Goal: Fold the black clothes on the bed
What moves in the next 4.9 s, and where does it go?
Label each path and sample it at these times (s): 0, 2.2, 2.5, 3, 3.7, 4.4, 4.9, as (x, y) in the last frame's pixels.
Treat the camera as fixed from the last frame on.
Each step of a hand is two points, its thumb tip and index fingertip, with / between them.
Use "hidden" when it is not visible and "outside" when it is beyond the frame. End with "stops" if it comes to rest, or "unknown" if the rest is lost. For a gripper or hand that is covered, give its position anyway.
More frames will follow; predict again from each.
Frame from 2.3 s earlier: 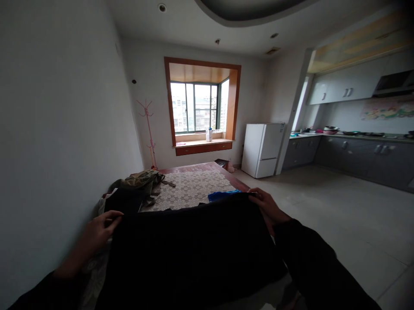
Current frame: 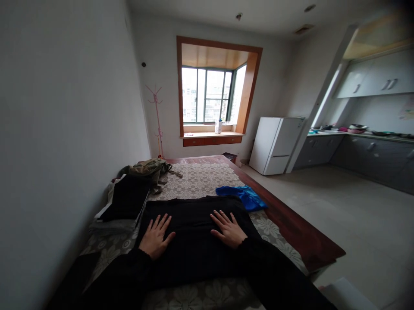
right hand: (212, 231)/(210, 216) (275, 268)/(272, 259) (205, 265)/(197, 246) (202, 263)/(200, 241) (245, 252)/(247, 234) (202, 263)/(198, 242) (201, 261)/(198, 241)

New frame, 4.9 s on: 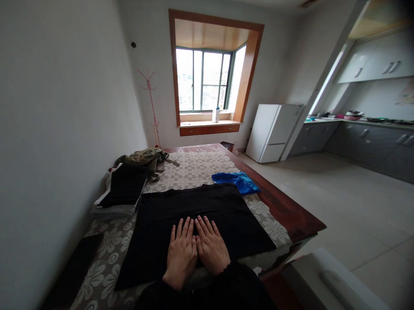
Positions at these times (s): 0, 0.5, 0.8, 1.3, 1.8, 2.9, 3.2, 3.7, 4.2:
left hand: (193, 239)/(195, 222) (194, 239)/(194, 222) (193, 239)/(193, 222) (188, 238)/(184, 222) (164, 240)/(157, 225) (188, 201)/(189, 192) (185, 202)/(183, 192) (164, 202)/(160, 194) (160, 202)/(157, 194)
right hand: (197, 238)/(194, 221) (197, 238)/(195, 221) (197, 238)/(195, 221) (203, 235)/(204, 218) (228, 227)/(230, 212) (191, 199)/(190, 190) (192, 199)/(194, 190) (211, 195)/(212, 186) (219, 192)/(222, 185)

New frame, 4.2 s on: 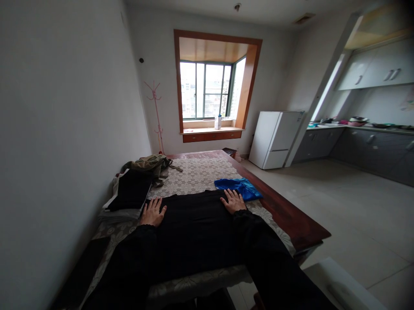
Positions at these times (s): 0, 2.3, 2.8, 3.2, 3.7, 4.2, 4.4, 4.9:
plain black shirt: (195, 232) (197, 233) (197, 233) (198, 257) (197, 241) (195, 239) (196, 237) (198, 240)
right hand: (222, 198)/(225, 190) (278, 259)/(271, 251) (283, 250)/(279, 247) (303, 244)/(298, 241) (249, 213)/(248, 205) (248, 214)/(246, 213) (249, 215)/(247, 214) (247, 220)/(244, 213)

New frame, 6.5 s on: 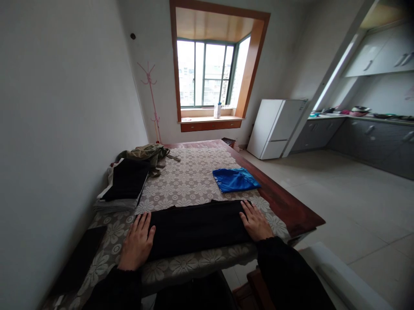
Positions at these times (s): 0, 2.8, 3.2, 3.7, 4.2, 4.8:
plain black shirt: (197, 228) hidden (208, 226) (208, 228) (211, 228) (212, 230)
right hand: (243, 214)/(241, 203) (195, 225)/(186, 217) (238, 215)/(219, 208) (236, 228)/(232, 207) (240, 229)/(239, 211) (242, 230)/(240, 212)

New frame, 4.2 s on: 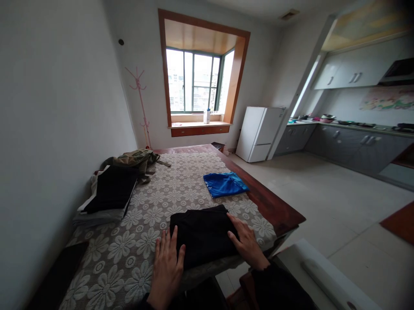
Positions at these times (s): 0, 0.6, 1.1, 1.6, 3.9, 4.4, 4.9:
plain black shirt: (202, 234) (203, 236) (207, 234) (209, 247) (225, 183) stops
left hand: (180, 247)/(177, 228) (176, 235)/(170, 222) (186, 244)/(183, 225) (179, 260)/(177, 233) (182, 254)/(185, 250) stops
right hand: (231, 232)/(229, 214) (233, 233)/(231, 215) (193, 299)/(187, 287) (238, 249)/(229, 238) (240, 179)/(238, 177) unknown

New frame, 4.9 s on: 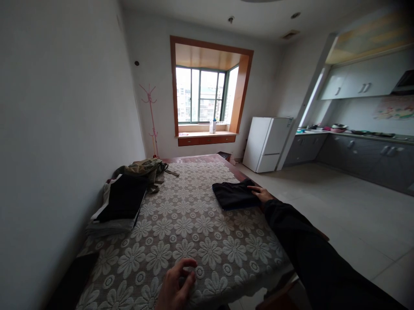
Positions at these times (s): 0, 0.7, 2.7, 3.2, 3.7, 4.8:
black garment with white trim: hidden hidden hidden hidden (210, 264) (188, 246)

